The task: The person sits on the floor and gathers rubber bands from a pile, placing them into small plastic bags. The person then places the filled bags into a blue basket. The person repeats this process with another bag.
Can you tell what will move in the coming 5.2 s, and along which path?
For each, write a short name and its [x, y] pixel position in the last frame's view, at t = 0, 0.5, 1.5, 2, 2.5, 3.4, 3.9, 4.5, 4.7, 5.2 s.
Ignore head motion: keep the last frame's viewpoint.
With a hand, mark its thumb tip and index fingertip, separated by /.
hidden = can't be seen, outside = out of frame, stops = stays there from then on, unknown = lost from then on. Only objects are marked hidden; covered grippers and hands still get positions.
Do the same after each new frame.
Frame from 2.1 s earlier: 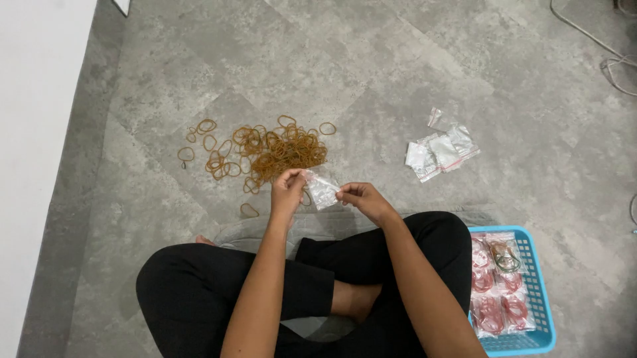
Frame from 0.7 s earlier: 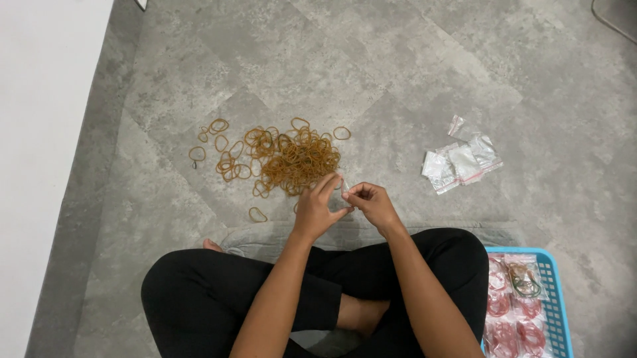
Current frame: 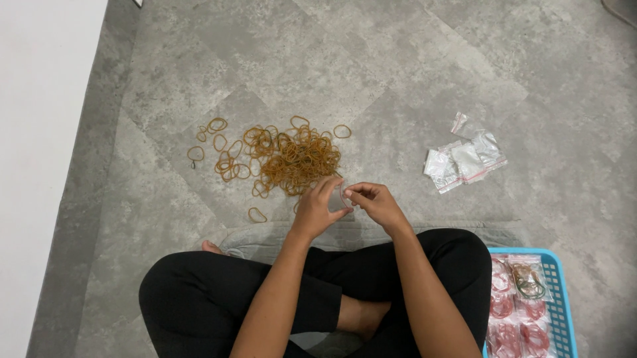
small clear plastic zip bag: [340, 198] [341, 197] [341, 197] [340, 196] [337, 198] [345, 199] [339, 196] [239, 164] [244, 154] [246, 147]
left hand: [348, 209]/[344, 179] [351, 212]/[344, 178] [349, 210]/[346, 182] [345, 207]/[342, 182] [347, 196]/[341, 198] [348, 213]/[347, 174] [344, 207]/[340, 182] [253, 176]/[239, 154] [258, 169]/[244, 145] [258, 163]/[246, 140]
right hand: [346, 192]/[343, 191] [346, 195]/[346, 195] [344, 198]/[343, 196] [348, 193]/[343, 193] [342, 198]/[344, 195] [352, 198]/[352, 193] [346, 190]/[346, 189] [300, 178]/[302, 179] [284, 166]/[288, 169] [286, 165]/[291, 166]

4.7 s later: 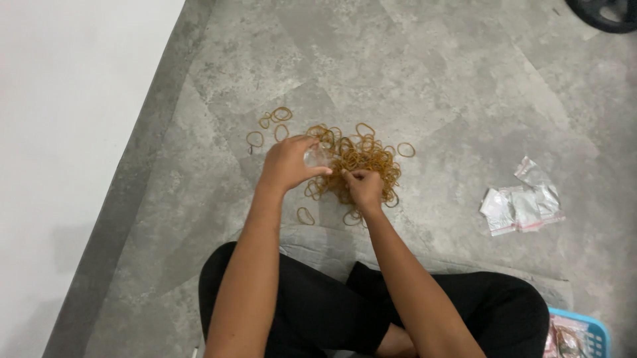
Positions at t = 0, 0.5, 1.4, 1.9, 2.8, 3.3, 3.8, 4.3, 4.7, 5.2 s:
small clear plastic zip bag: [317, 155] [323, 149] [337, 162] [335, 158] [333, 156] stops
tan rubber band: hidden [345, 172] [358, 166] [344, 163] hidden hidden hidden hidden hidden hidden
tan rubber band: hidden hidden hidden hidden hidden [351, 172] [353, 157] [345, 155] [335, 159] hidden
left hand: [329, 174]/[319, 145] [332, 169]/[323, 141] [342, 180]/[344, 149] [341, 174]/[341, 144] [340, 172]/[339, 142] [338, 170]/[336, 139] [337, 173]/[336, 140] [337, 173]/[338, 144] [336, 171]/[337, 143] [336, 168]/[333, 139]
right hand: [344, 172]/[345, 176] [347, 172]/[349, 174] [364, 162]/[365, 163] [352, 162]/[354, 161] [360, 158]/[358, 158] [355, 173]/[353, 171] [360, 156]/[361, 153] [352, 156]/[353, 154] [344, 163]/[342, 158] [354, 174]/[357, 168]

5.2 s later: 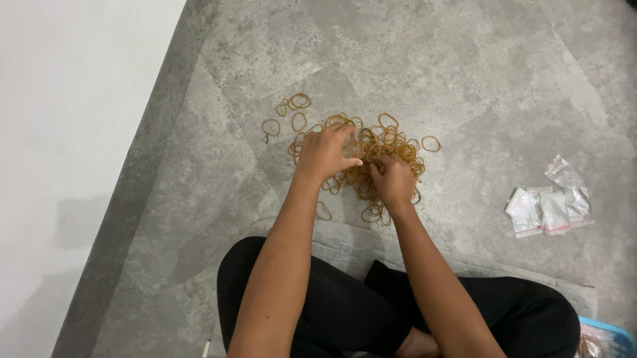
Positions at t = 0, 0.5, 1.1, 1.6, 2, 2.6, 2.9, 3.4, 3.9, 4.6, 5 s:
tan rubber band: hidden [376, 158] [383, 155] [362, 153] hidden hidden hidden hidden hidden hidden hidden
tan rubber band: hidden hidden hidden hidden hidden [382, 154] [389, 152] [378, 151] [377, 151] [375, 147] [371, 148]
left hand: [357, 162]/[354, 130] [356, 163]/[354, 130] [362, 167]/[362, 136] [361, 168]/[364, 138] [359, 164]/[357, 131] [361, 166]/[356, 132] [362, 169]/[360, 135] [362, 168]/[363, 135] [360, 167]/[361, 137] stops
right hand: [374, 167]/[376, 161] [379, 158]/[382, 154] [392, 155]/[391, 153] [367, 154]/[368, 151] [386, 155]/[387, 149] [383, 155]/[384, 153] [397, 153]/[394, 153] [386, 153]/[386, 153] [386, 153]/[385, 150] [384, 151]/[380, 149] [379, 151]/[376, 150]

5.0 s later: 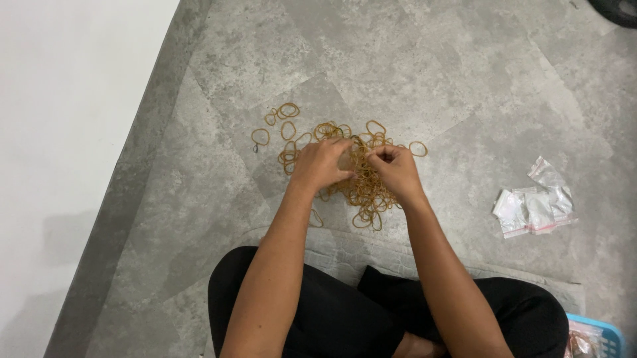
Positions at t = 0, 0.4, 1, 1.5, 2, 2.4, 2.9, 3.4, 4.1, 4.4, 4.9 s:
tan rubber band: hidden hidden [369, 151] [377, 154] [374, 156] [363, 156] [353, 155] hidden hidden hidden hidden
tan rubber band: hidden hidden hidden hidden hidden hidden hidden [354, 172] [368, 162] [365, 156] [357, 153]
left hand: [351, 176]/[352, 147] [348, 174]/[347, 149] [342, 168]/[337, 145] [348, 172]/[342, 144] [354, 172]/[348, 146] [353, 173]/[348, 148] [350, 169]/[346, 147] [349, 166]/[341, 141] [348, 169]/[341, 143] [352, 171]/[347, 145] [352, 173]/[350, 146]
right hand: [367, 158]/[364, 156] [362, 151]/[364, 150] [366, 153]/[370, 152] [384, 155]/[386, 152] [382, 156]/[383, 155] [370, 156]/[371, 155] [359, 154]/[358, 150] [353, 171]/[357, 173] [375, 163]/[376, 161] [372, 158]/[374, 156] [365, 158]/[365, 156]

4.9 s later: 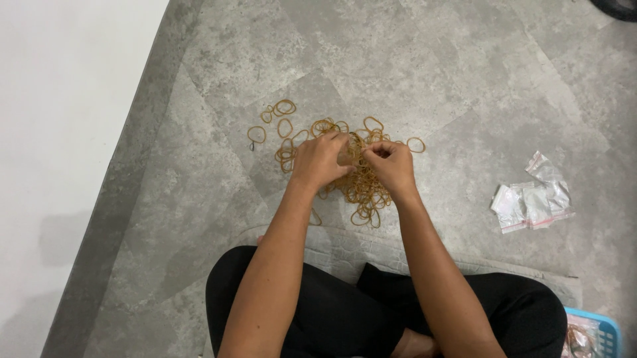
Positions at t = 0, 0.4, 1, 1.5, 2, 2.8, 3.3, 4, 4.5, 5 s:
left hand: [351, 170]/[348, 143] [353, 170]/[350, 144] [352, 172]/[350, 147] [351, 172]/[353, 146] [352, 174]/[352, 146] [356, 173]/[359, 149] [352, 175]/[352, 148] [348, 172]/[350, 150] [345, 172]/[350, 148] [340, 163]/[338, 142]
right hand: [363, 155]/[363, 152] [358, 155]/[359, 153] [353, 164]/[359, 161] [356, 158]/[365, 152] [355, 157]/[361, 154] [352, 150]/[351, 148] [359, 150]/[359, 149] [360, 160]/[359, 158] [362, 159]/[359, 156] [372, 163]/[369, 159]

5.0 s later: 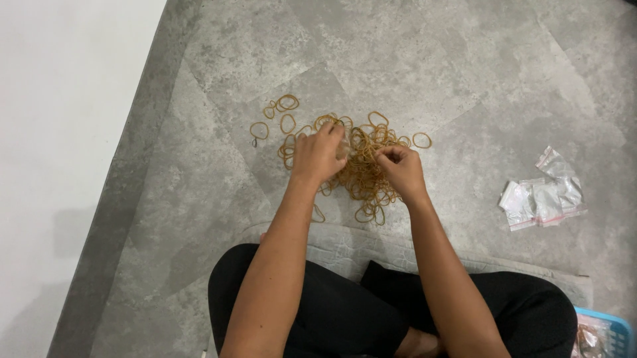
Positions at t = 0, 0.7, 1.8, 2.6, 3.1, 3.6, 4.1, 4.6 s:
small clear plastic zip bag: [342, 147] [331, 137] [336, 139] [348, 146] [344, 148] [342, 145] [347, 148] [349, 150]
dark olive rubber band: [358, 132] [357, 134] [380, 142] [368, 142] [361, 144] [360, 142] [354, 142] [354, 147]
left hand: [344, 159]/[342, 138] [334, 151]/[328, 132] [338, 153]/[334, 128] [349, 165]/[349, 133] [348, 164]/[346, 134] [346, 161]/[343, 133] [349, 163]/[350, 134] [349, 164]/[350, 136]
right hand: [376, 159]/[373, 155] [361, 133]/[361, 129] [388, 148]/[388, 144] [378, 145]/[380, 140] [373, 147]/[376, 141] [373, 144]/[375, 139] [363, 144]/[364, 138] [364, 149]/[363, 143]

